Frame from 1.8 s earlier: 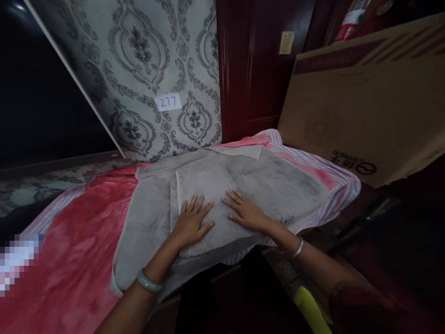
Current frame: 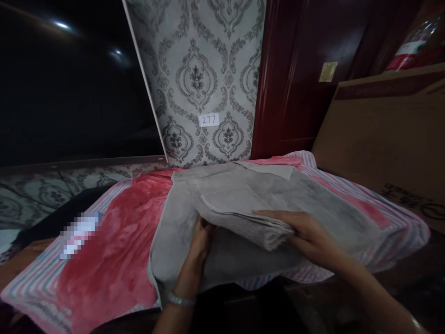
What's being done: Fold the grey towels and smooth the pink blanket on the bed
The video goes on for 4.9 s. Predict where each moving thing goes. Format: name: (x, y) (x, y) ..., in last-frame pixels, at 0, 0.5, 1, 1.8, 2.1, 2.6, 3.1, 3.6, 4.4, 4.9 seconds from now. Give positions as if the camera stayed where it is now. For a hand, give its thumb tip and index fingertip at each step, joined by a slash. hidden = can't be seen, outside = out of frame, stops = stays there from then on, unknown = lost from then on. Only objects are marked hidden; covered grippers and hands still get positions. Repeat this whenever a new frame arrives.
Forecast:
folded grey towel: (243, 223) (314, 256) (242, 224) (241, 216) stops

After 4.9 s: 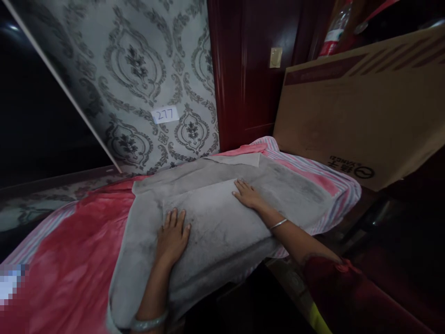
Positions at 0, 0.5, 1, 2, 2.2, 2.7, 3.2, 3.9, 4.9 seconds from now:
left hand: (187, 225)/(184, 212) (172, 229)/(171, 215) (171, 231)/(172, 218) (190, 252)/(184, 234) (188, 253)/(183, 235) (187, 254)/(183, 236) (175, 224)/(175, 210) (177, 221)/(176, 209) (188, 260)/(183, 238)
right hand: (233, 192)/(234, 182) (192, 202)/(187, 191) (199, 199)/(200, 192) (183, 254)/(181, 233) (215, 234)/(215, 215) (266, 212)/(264, 198) (184, 212)/(178, 202) (230, 192)/(230, 183) (207, 261)/(206, 233)

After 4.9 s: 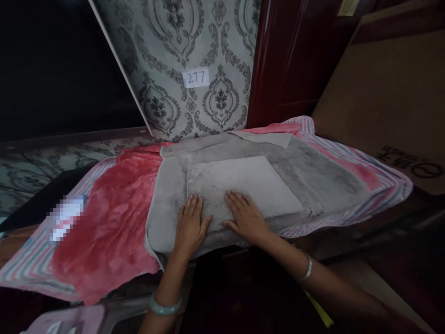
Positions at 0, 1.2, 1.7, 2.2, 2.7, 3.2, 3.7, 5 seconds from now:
left hand: (207, 215)/(202, 198) (198, 172)/(195, 167) (192, 174)/(194, 167) (192, 173)/(193, 167) (194, 171)/(194, 165) (194, 170)/(195, 164) (199, 219)/(196, 198) (190, 203)/(196, 193)
right hand: (223, 220)/(224, 198) (221, 177)/(220, 166) (198, 176)/(195, 168) (248, 166)/(250, 158) (221, 201)/(221, 182) (260, 215)/(262, 190) (281, 211)/(280, 190) (283, 188)/(275, 182)

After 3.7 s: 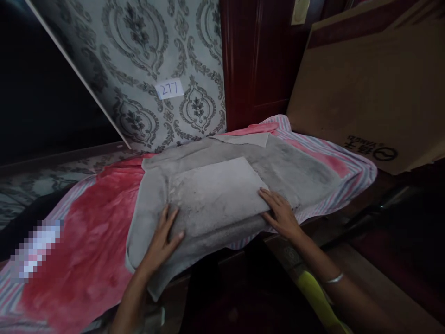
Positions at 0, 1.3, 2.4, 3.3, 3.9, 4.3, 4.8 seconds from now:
folded grey towel: (217, 195) (217, 197) (210, 190) stops
left hand: (182, 230)/(178, 209) (172, 214)/(179, 204) (172, 197)/(165, 188) (187, 227)/(181, 207) (185, 228)/(182, 214) (182, 185)/(179, 175) (187, 190)/(184, 179)
right hand: (262, 211)/(259, 191) (261, 188)/(254, 183) (243, 180)/(246, 168) (188, 214)/(182, 199) (244, 205)/(244, 192) (191, 186)/(185, 176) (229, 172)/(231, 163)

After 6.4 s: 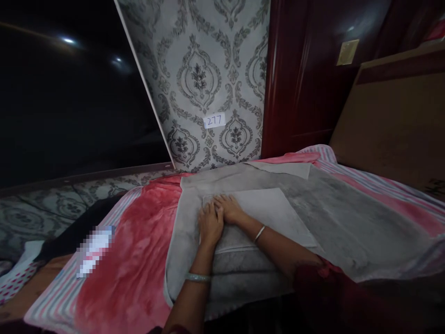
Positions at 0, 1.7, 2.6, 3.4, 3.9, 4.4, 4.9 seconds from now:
left hand: (220, 209)/(214, 202) (226, 222)/(218, 208) (215, 241)/(212, 227) (213, 237)/(210, 223) (213, 239)/(213, 224) (210, 233)/(211, 221) (221, 233)/(214, 219)
right hand: (215, 210)/(210, 203) (276, 208)/(277, 196) (219, 239)/(216, 223) (298, 233)/(297, 218) (221, 222)/(217, 208) (221, 209)/(218, 201) (213, 211)/(209, 202)

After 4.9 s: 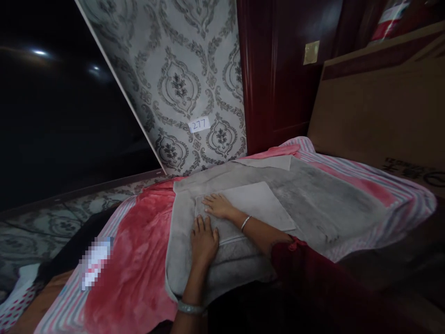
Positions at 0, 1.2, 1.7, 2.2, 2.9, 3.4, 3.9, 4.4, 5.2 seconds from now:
left hand: (214, 229)/(207, 218) (215, 225)/(207, 215) (209, 232)/(206, 223) (196, 252)/(199, 242) (217, 211)/(213, 200) (203, 208)/(201, 199) (200, 219)/(200, 208) (199, 220)/(201, 208) (224, 230)/(221, 216)
right hand: (205, 211)/(202, 203) (274, 217)/(271, 204) (266, 220)/(263, 207) (208, 262)/(199, 241) (208, 268)/(196, 247) (218, 228)/(209, 223) (200, 214)/(197, 205) (253, 195)/(254, 187) (258, 228)/(255, 213)

